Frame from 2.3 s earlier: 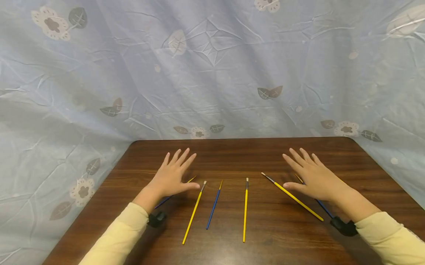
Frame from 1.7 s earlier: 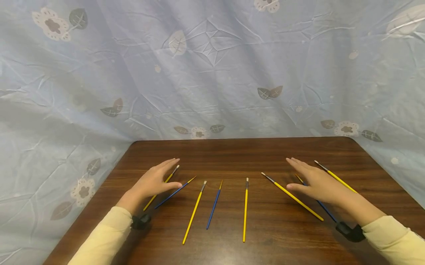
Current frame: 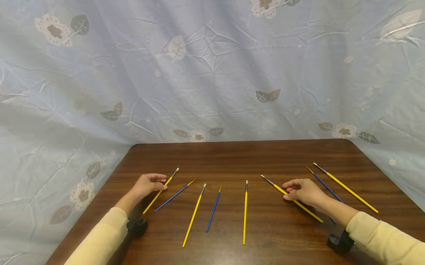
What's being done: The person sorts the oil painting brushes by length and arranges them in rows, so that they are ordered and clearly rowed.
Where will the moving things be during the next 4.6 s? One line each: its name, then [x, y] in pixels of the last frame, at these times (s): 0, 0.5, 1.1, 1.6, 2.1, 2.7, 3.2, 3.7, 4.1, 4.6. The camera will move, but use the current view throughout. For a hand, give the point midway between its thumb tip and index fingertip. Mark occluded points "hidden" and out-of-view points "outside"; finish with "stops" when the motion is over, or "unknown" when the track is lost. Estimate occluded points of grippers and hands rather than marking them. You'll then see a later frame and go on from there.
long yellow paintbrush: [161, 191] [161, 191] [161, 190] [160, 189] [160, 185] [172, 177] [190, 169] [213, 163] [224, 161] [232, 159]
long yellow paintbrush: [292, 199] [292, 198] [293, 197] [293, 197] [293, 194] [286, 184] [277, 176] [270, 168] [266, 163] [261, 161]
left hand: [167, 182] [167, 183] [166, 183] [166, 181] [166, 177] [175, 170] [192, 163] [213, 157] [224, 156] [231, 154]
right hand: [282, 192] [282, 193] [283, 193] [283, 192] [283, 189] [277, 179] [270, 170] [264, 161] [262, 157] [257, 155]

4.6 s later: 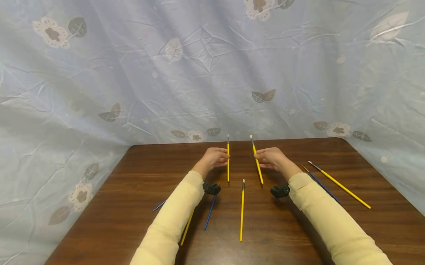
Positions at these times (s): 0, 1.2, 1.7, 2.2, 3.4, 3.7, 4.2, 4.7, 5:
long yellow paintbrush: [228, 158] [232, 160] [231, 161] [232, 162] stops

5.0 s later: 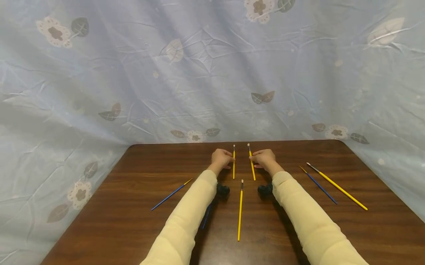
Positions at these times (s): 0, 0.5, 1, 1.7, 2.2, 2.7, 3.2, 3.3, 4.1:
left hand: [233, 158] [230, 157] [219, 162] [201, 180] [195, 194] [194, 198] [194, 202] stops
right hand: [250, 156] [250, 153] [249, 159] [243, 180] [241, 191] [239, 195] [237, 198] [237, 198] [241, 201]

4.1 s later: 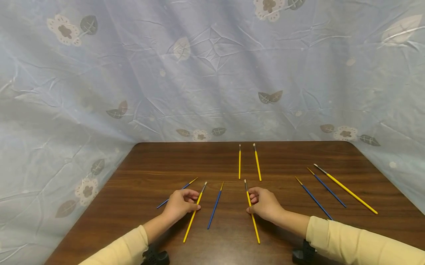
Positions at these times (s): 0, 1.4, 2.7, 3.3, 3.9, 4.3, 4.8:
long yellow paintbrush: [195, 211] [193, 208] [199, 192] [210, 174] [220, 160] stops
long yellow paintbrush: [252, 211] [257, 208] [264, 194] [274, 174] [277, 163] stops
left hand: [200, 201] [197, 199] [203, 182] [212, 165] [221, 153] stops
right hand: [247, 201] [252, 201] [259, 185] [270, 166] [273, 156] stops

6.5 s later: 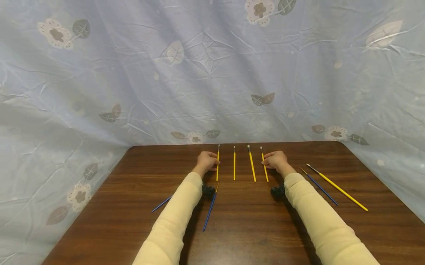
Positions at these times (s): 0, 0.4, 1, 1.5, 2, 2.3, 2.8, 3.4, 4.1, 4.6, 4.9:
right hand: [262, 160] [261, 160] [262, 159] [262, 159] [262, 159] [262, 159] [261, 160] [268, 154] [292, 154] [314, 160] [322, 168]

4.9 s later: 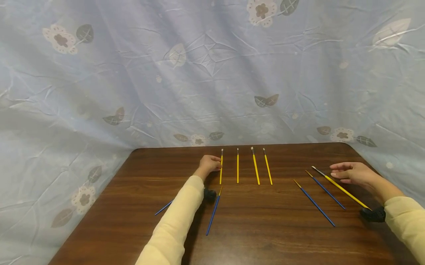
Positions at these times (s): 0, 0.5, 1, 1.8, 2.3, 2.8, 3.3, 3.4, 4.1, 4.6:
long yellow paintbrush: [343, 190] [343, 190] [345, 190] [346, 188] [340, 183] [334, 177] [317, 167] [314, 166] [293, 163] [282, 163]
right hand: [328, 170] [331, 177] stops

